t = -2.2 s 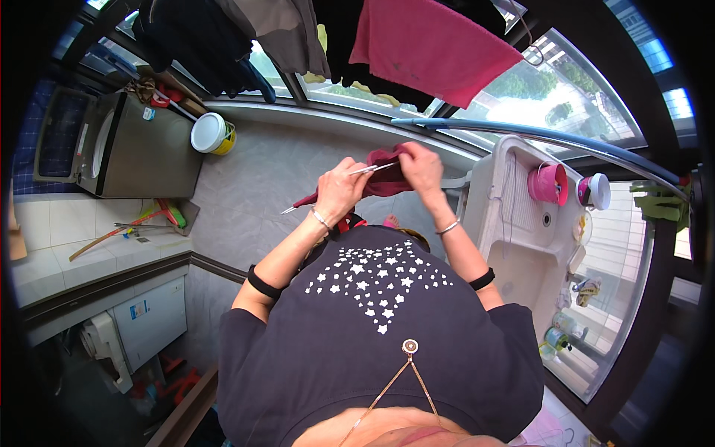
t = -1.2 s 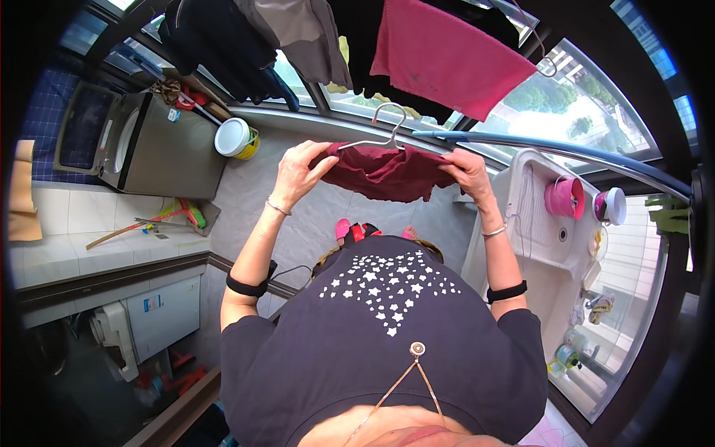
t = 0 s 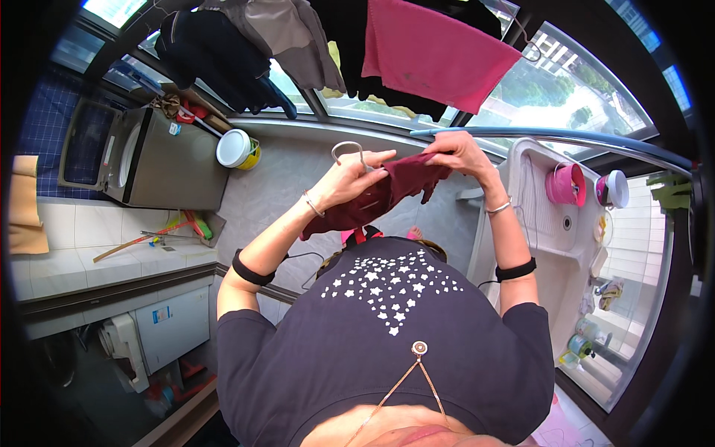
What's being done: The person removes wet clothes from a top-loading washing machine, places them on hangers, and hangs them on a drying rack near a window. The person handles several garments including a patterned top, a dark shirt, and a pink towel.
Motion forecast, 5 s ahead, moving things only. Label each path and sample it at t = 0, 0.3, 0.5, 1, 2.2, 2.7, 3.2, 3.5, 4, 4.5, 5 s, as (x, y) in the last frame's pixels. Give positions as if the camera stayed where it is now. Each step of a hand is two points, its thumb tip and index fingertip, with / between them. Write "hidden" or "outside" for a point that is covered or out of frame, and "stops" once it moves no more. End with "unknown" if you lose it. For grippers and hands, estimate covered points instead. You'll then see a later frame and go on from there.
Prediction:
maroon shirt: (378, 192) (374, 188) (363, 183) (348, 180) (351, 185) (363, 179) (370, 188) (389, 184) (410, 179) (418, 161) (398, 164)
silver metal hanger: (363, 165) (353, 147) (345, 141) (328, 130) (324, 138) (339, 148) (332, 137) (354, 134) (384, 132) (397, 125) (383, 115)
left hand: (383, 174)/(396, 148) (373, 153)/(378, 144) (364, 144)/(364, 143) (341, 129)/(346, 122) (346, 140)/(352, 131) (364, 165)/(364, 146) (361, 161)/(359, 156) (374, 153)/(373, 149) (397, 153)/(397, 147) (410, 143)/(410, 137) (396, 134)/(401, 121)
right hand: (431, 159)/(427, 152) (408, 148)/(416, 138) (377, 164)/(381, 158) (371, 183)/(366, 175) (358, 172)/(355, 167) (380, 154)/(386, 155) (399, 182)/(410, 171) (456, 170)/(458, 164) (572, 184)/(572, 182) (573, 173)/(571, 175) (573, 162)/(571, 155)

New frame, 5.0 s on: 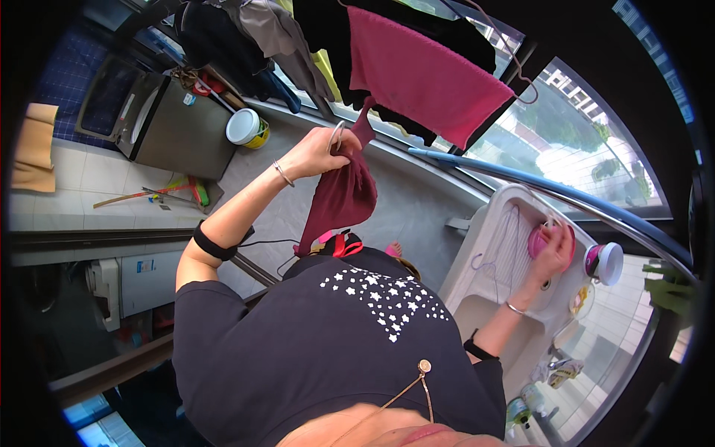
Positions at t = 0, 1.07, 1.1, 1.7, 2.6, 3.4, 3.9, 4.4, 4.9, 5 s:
maroon shirt: (342, 192) (285, 194) (285, 194) (297, 192) (311, 169) (338, 114) (319, 169) (398, 221) stops
silver metal hanger: (337, 141) (276, 156) (276, 156) (278, 155) (339, 114) (368, 34) (359, 119) (353, 186) (350, 202) (353, 202)
white clothespin: (547, 232) (310, 168) (311, 168) (312, 173) (327, 158) (365, 83) (309, 181) (365, 213) (368, 227) (370, 226)
left hand: (347, 161)/(356, 149) (290, 171)/(291, 165) (290, 171)/(292, 165) (300, 171)/(300, 169) (248, 148)/(254, 144) (311, 160)/(313, 163) (285, 134)/(282, 101) (349, 178)/(345, 184) (348, 199)/(342, 205) (350, 199)/(344, 206)
right hand: (557, 228)/(558, 219) (312, 179)/(319, 155) (313, 180)/(318, 157) (313, 184)/(314, 164) (390, 154)/(390, 145) (397, 124)/(401, 113) (371, 186)/(376, 179) (546, 230)/(548, 225) (563, 243)/(564, 240) (559, 235)/(560, 231)

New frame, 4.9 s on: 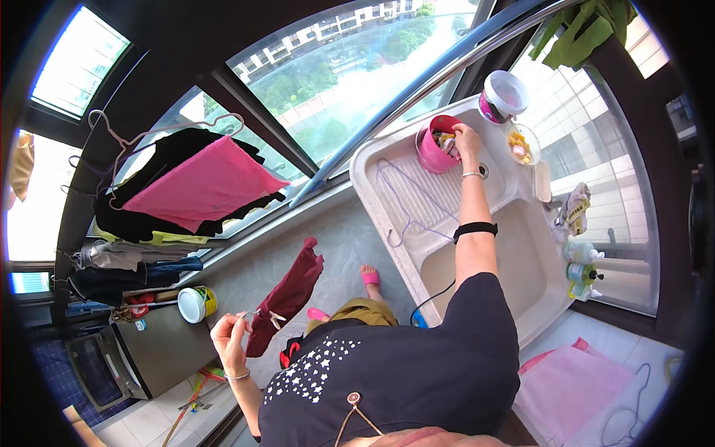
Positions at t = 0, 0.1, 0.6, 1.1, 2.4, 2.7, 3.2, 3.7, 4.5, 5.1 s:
maroon shirt: (287, 296) (287, 294) (278, 296) (270, 317) (253, 338) (253, 341) (248, 349) (223, 372) (213, 403) (195, 405)
silver metal hanger: (246, 318) (247, 318) (254, 314) (249, 321) hidden hidden (234, 348) (202, 366) hidden hidden
white clothespin: (275, 320) (275, 318) (272, 320) (260, 332) (250, 352) (249, 353) (246, 361) (218, 381) (208, 400) (204, 411)
brown clothespin: hidden hidden (461, 124) (328, 147) (218, 128) (218, 129) (212, 118) (184, 171) (214, 341) hidden
pink towel on pink hanger: (207, 184) (207, 184) (207, 184) (207, 184) (207, 184) (197, 186) (206, 178) (186, 219) (234, 336) (187, 376)
left hand: (242, 319)/(244, 326) (243, 319)/(245, 326) (250, 317)/(253, 323) (247, 315)/(251, 324) (231, 334)/(240, 343) (235, 335)/(241, 341) (233, 349)/(234, 345) (196, 355)/(180, 349) (174, 379)/(160, 372) (193, 409)/(188, 402)
right hand: (453, 130)/(452, 126) (443, 130)/(441, 125) (459, 118)/(460, 116) (328, 149)/(330, 136) (213, 131)/(207, 119) (219, 94)/(219, 80) (209, 81)/(215, 73) (177, 132)/(179, 125) (213, 309)/(207, 309) (186, 334)/(180, 328)

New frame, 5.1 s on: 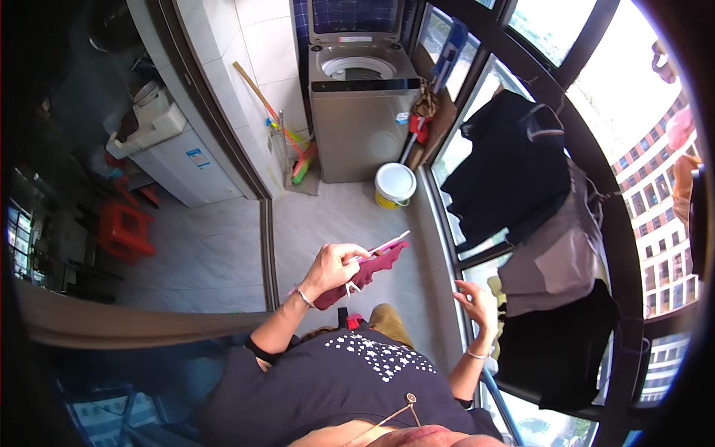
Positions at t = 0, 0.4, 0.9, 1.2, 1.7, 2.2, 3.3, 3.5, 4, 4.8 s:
maroon shirt: (363, 274) (314, 222) (332, 170) (349, 145) (329, 128) (359, 80) (438, 168) (443, 158) (497, 162) (495, 178)
white clothespin: (352, 287) (306, 227) (307, 178) (322, 150) (317, 124) hidden hidden hidden hidden hidden
pink towel on pink hanger: (387, 246) (329, 199) (345, 193) (370, 166) (358, 164) (406, 110) hidden hidden hidden hidden
navy polo shirt on hanger: (508, 168) (508, 168) (508, 173) (509, 177) (513, 172) (388, 153) (392, 195) (397, 193) (399, 170) (440, 191)
gray shorts on hanger: (559, 251) (559, 251) (559, 251) (559, 251) (559, 251) (559, 251) (555, 227) (565, 229) (480, 219) (476, 272)
left hand: (353, 263)/(365, 256) (294, 206)/(300, 204) (306, 161)/(313, 155) (323, 134)/(330, 130) (325, 92)/(330, 90) (344, 54)/(374, 78) (415, 116)/(407, 127) (414, 115)/(408, 112) (471, 111)/(477, 121) (489, 135)/(494, 140)
right hand: (454, 296)/(458, 282) (443, 187)/(445, 179) (563, 177)/(572, 178) (568, 178)/(569, 184) (577, 157)/(581, 160) (443, 138)/(449, 135) (603, 257)/(607, 257) (616, 266)/(621, 263) (538, 248)/(545, 238) (544, 310)/(552, 300)

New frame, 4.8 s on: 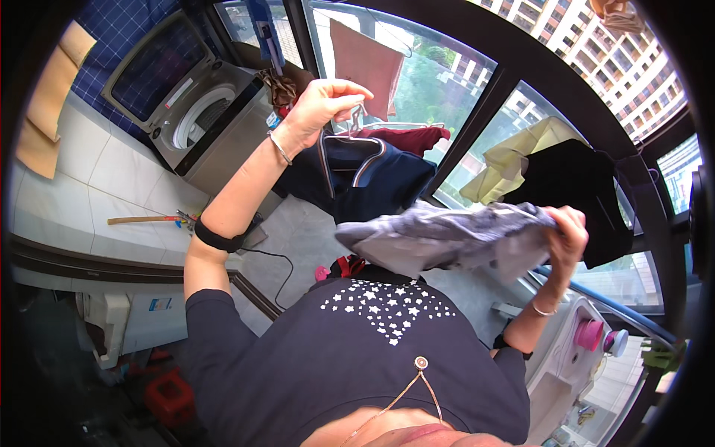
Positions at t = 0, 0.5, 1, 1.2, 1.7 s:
maroon shirt: (402, 140) (474, 179) (464, 194) (460, 194) (449, 149)
navy polo shirt on hanger: (357, 179) (401, 194) (430, 208) (433, 207) (454, 173)
gray shorts on hanger: (452, 240) (413, 220) (423, 239) (419, 238) (398, 210)
black shirt on purple hanger: (575, 196) (575, 196) (567, 203) (585, 199) (510, 233)
left hand: (361, 100)/(371, 98) (405, 143)/(413, 142) (409, 173)/(419, 171) (406, 171)/(416, 165) (385, 115)/(393, 111)
right hand: (542, 225)/(544, 212) (499, 198)/(503, 187) (631, 207)/(633, 209) (652, 207)/(653, 209) (554, 224)/(560, 219)

